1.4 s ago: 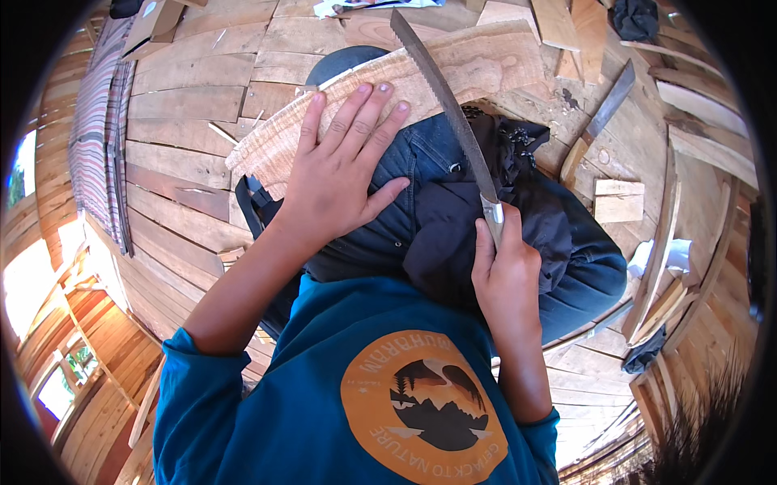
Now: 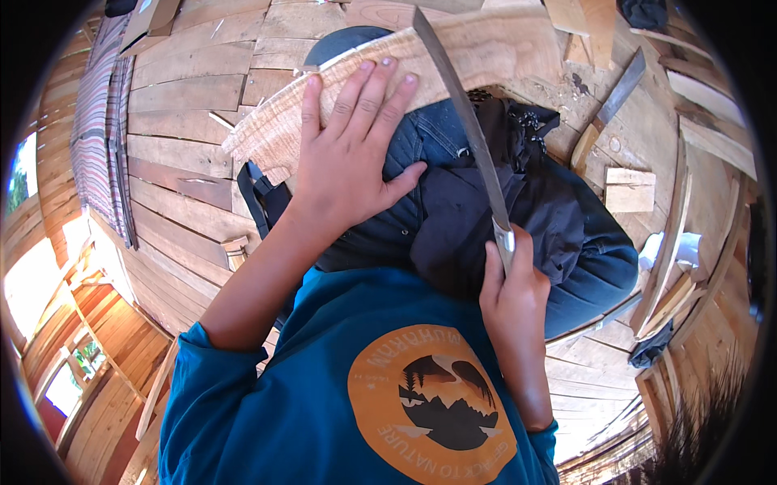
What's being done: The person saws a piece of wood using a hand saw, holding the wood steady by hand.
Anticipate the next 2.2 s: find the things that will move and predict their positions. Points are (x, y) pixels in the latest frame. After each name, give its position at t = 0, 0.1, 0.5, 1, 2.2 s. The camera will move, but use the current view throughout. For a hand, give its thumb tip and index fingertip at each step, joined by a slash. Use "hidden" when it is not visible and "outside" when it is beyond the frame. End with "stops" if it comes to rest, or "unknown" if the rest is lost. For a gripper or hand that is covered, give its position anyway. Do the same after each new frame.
hand saw with serrated blade: (477, 143) (459, 104) (458, 103) (449, 93) (480, 138)
long pale wooden plank: (398, 75) (396, 75) (394, 72) (380, 88) (395, 77)
left hand: (420, 164)/(413, 83) (419, 161)/(410, 78) (419, 158)/(409, 77) (419, 150)/(414, 73) (413, 108)/(412, 49)
right hand: (488, 239)/(500, 218) (479, 211)/(492, 190) (478, 208)/(490, 189) (468, 194)/(477, 176) (489, 236)/(502, 213)

